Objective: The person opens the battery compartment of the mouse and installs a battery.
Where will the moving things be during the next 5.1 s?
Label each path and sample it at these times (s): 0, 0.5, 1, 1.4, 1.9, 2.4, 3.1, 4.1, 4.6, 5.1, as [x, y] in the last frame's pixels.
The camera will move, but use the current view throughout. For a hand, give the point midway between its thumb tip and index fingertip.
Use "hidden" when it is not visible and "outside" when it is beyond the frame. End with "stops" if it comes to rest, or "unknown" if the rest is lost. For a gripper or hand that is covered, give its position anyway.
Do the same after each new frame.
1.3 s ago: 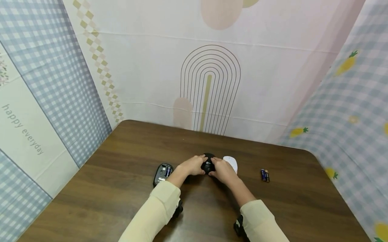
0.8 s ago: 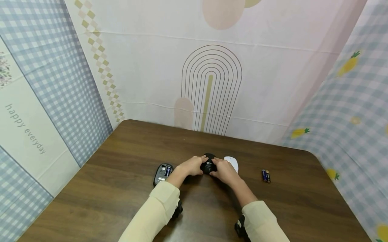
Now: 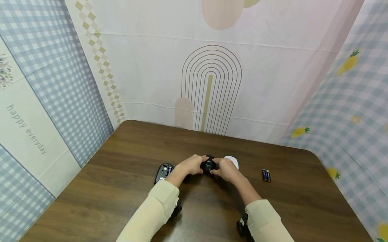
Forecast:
black wireless mouse: [209, 164] [208, 163] [210, 163] [210, 162] [210, 162] [212, 164] [212, 170] [212, 177] stops
left hand: [208, 164] [208, 163] [208, 162] [209, 160] [211, 160] [211, 158] [211, 162] [210, 172] [210, 171] [209, 168]
right hand: [212, 165] [212, 163] [215, 161] [216, 160] [218, 157] [220, 156] [220, 162] [220, 168] [219, 168] [215, 165]

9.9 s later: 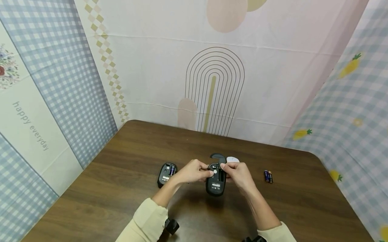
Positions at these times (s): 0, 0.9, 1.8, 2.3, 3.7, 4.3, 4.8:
black wireless mouse: [216, 179] [213, 175] [211, 174] stops
left hand: [214, 173] [210, 170] [210, 169] stops
right hand: [221, 166] [219, 158] [222, 165] [219, 175] [220, 184] stops

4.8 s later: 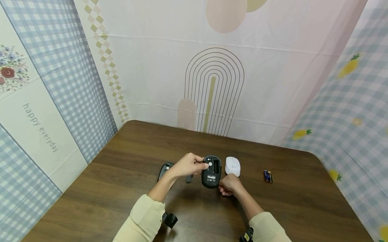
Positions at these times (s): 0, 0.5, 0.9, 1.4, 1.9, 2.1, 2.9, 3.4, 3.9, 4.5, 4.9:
blue battery: [266, 176] [266, 176] [266, 176] [266, 176] [265, 176] [265, 175] [263, 173] [255, 167] [245, 163] [229, 161] [222, 160]
right hand: [221, 187] [225, 182] [248, 164] [270, 173] [269, 174] [268, 175] [265, 175] [257, 170] [247, 166] [233, 163] [225, 163]

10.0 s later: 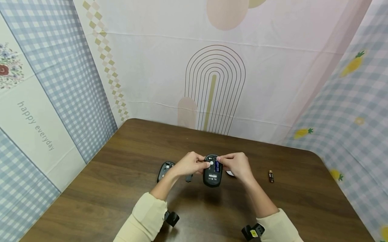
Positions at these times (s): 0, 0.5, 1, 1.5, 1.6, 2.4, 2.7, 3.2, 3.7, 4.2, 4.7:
black wireless mouse: [213, 171] [211, 171] [209, 174] [203, 178] [202, 179] [198, 181] [199, 181] stops
blue battery: [217, 165] [216, 166] [214, 170] [208, 173] [207, 175] [203, 176] [204, 176] [205, 176] [205, 176] hidden hidden
left hand: [211, 165] [210, 165] [205, 162] [201, 157] [201, 157] [200, 156] [201, 157] [205, 157] [217, 162] [229, 164] [231, 167]
right hand: [219, 159] [218, 160] [217, 165] [210, 169] [210, 170] [206, 172] [206, 172] [214, 168] [231, 165] [243, 167] [240, 170]

